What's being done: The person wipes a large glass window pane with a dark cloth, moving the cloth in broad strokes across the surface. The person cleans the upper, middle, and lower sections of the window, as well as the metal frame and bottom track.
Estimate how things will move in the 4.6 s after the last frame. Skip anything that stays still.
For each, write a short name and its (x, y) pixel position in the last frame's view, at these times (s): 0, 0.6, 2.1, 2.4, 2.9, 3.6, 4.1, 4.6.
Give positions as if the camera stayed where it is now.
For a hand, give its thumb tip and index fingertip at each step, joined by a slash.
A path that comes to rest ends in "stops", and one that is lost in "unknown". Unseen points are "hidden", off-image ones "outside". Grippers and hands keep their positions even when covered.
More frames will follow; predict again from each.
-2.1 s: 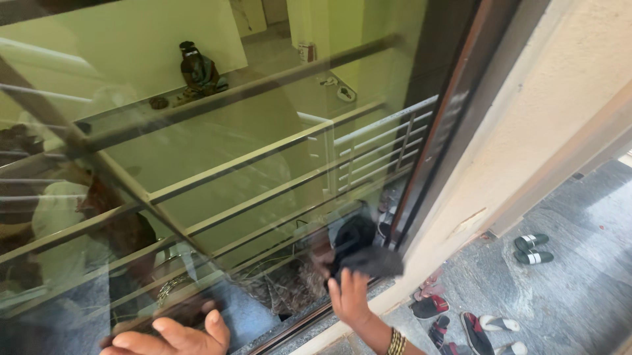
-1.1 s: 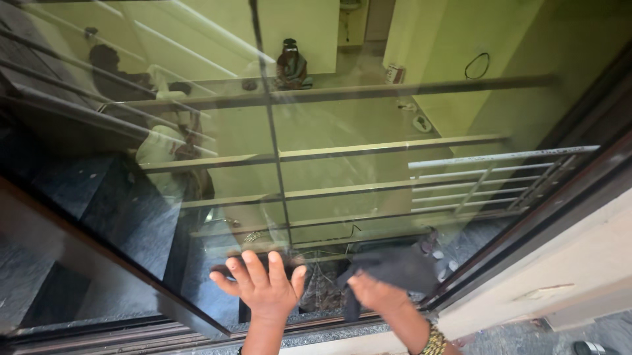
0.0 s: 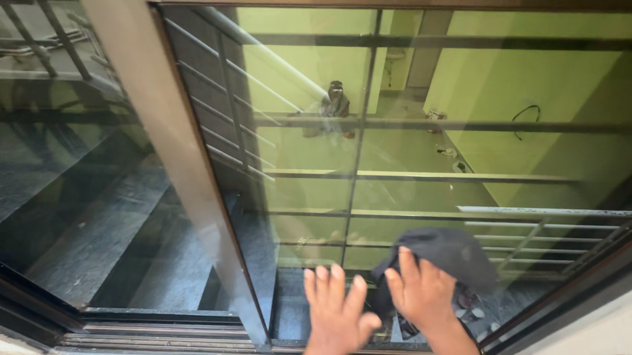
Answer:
dark cleaning cloth: (442, 256) (420, 227) (273, 78) (195, 36) outside outside outside outside
left hand: (377, 321)/(359, 282) (398, 280)/(380, 243) (296, 201)/(220, 125) (297, 196)/(194, 125) (390, 160)/(287, 45) (256, 93)/outside (375, 132)/(273, 12) (224, 144)/(75, 33)
right hand: (394, 271)/(407, 246) (410, 229)/(431, 215) (240, 127)/(245, 57) (197, 120)/(164, 59) (305, 40)/outside (114, 7)/outside (245, 13)/outside (108, 56)/outside

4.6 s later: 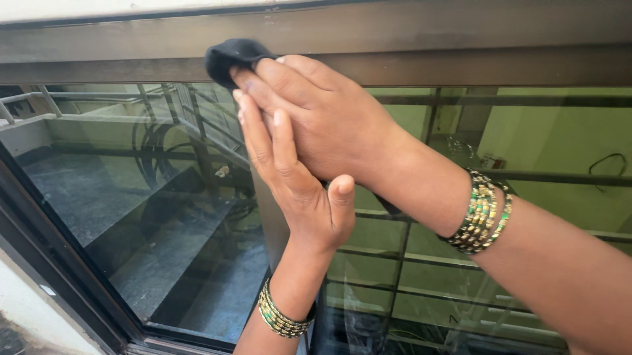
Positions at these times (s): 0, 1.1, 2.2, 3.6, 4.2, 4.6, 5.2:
dark cleaning cloth: (242, 61) outside outside outside outside outside outside
left hand: (351, 180)/(281, 117) (517, 126)/(538, 69) (538, 137)/(550, 79) (629, 158)/outside (628, 158)/outside (631, 160)/outside outside
right hand: (277, 124)/(254, 89) outside outside outside outside outside outside

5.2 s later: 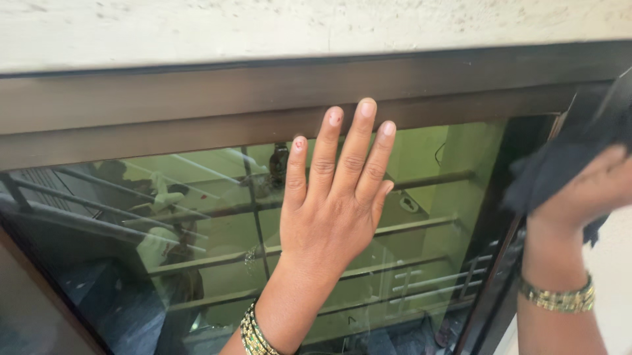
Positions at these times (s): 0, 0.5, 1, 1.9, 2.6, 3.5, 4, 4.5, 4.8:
dark cleaning cloth: (568, 158) (547, 188) (501, 276) (487, 301) (506, 266) (440, 351) outside outside outside
left hand: (388, 176)/(389, 120) (390, 170)/(393, 111) (393, 168)/(396, 110) (391, 168)/(379, 109) (396, 166)/(375, 110) (383, 171)/(362, 108) (330, 204)/(324, 159) (375, 231)/(349, 182) (429, 324)/(446, 294)
right hand: (602, 145)/(613, 125) (560, 161)/(580, 138) (492, 273)/(506, 256) (475, 285)/(485, 275) (491, 255)/(517, 246) (426, 347)/(450, 339) outside outside outside

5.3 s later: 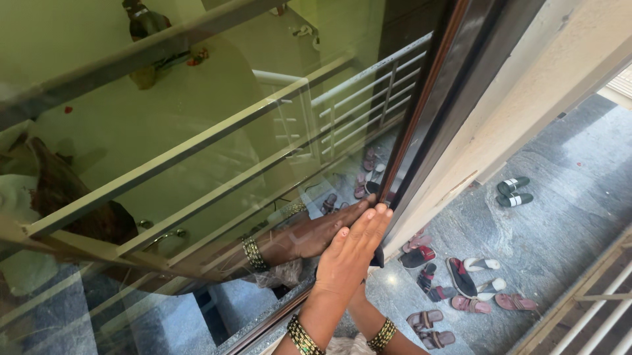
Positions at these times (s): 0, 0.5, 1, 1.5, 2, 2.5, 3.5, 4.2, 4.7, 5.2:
dark cleaning cloth: (377, 256) (379, 244) (351, 278) (339, 260) (337, 249) (356, 234) (396, 162) outside (257, 190) outside
left hand: (368, 237)/(386, 210) (366, 242)/(379, 215) (343, 261)/(353, 233) (308, 293)/(316, 262) (311, 321)/(303, 289) (321, 328)/(315, 311) (253, 306)/(219, 292) (260, 284)/(221, 275) (258, 244)/(228, 224) (268, 237)/(230, 217)
right hand: (339, 258)/(345, 243) (369, 238)/(363, 225) (331, 248)/(351, 230) (346, 243)/(341, 240) (337, 246)/(354, 223) (344, 246)/(366, 223) (351, 191)/(377, 146) outside (240, 229)/(224, 216) outside

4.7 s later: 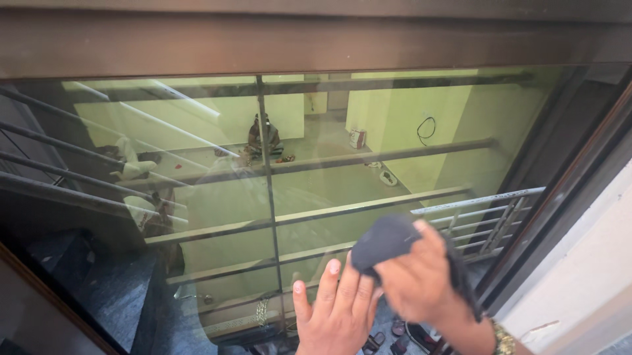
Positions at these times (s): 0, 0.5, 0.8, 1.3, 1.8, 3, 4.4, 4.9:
dark cleaning cloth: (405, 247) (567, 121) (499, 132) (354, 282) (460, 116) (267, 122) outside (149, 328)
left hand: (374, 288)/(365, 264) (383, 286)/(374, 258) (385, 298)/(372, 269) (366, 330)/(336, 297) (367, 325)/(331, 274) (309, 344)/(258, 288) outside/(168, 354) outside
right hand: (384, 267)/(379, 254) (546, 130)/(587, 102) (418, 160)/(459, 114) (330, 306)/(320, 289) (405, 146)/(462, 89) (200, 205)/(174, 134) outside outside

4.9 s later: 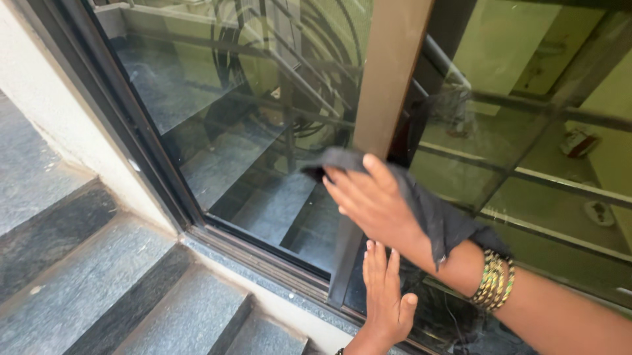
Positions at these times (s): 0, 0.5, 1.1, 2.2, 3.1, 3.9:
dark cleaning cloth: (407, 197) (434, 255) (413, 278) (374, 286) (374, 316) (352, 313)
left hand: (413, 294)/(391, 251) (401, 306)/(377, 273) (384, 303)/(361, 275) (332, 290)/(320, 272) (316, 303)/(315, 290) (321, 320)/(319, 308)
right hand: (346, 208)/(330, 181) (386, 257)/(380, 237) (377, 279)/(365, 257) (345, 290)/(329, 273) (348, 326)/(336, 313) (333, 318)/(317, 304)

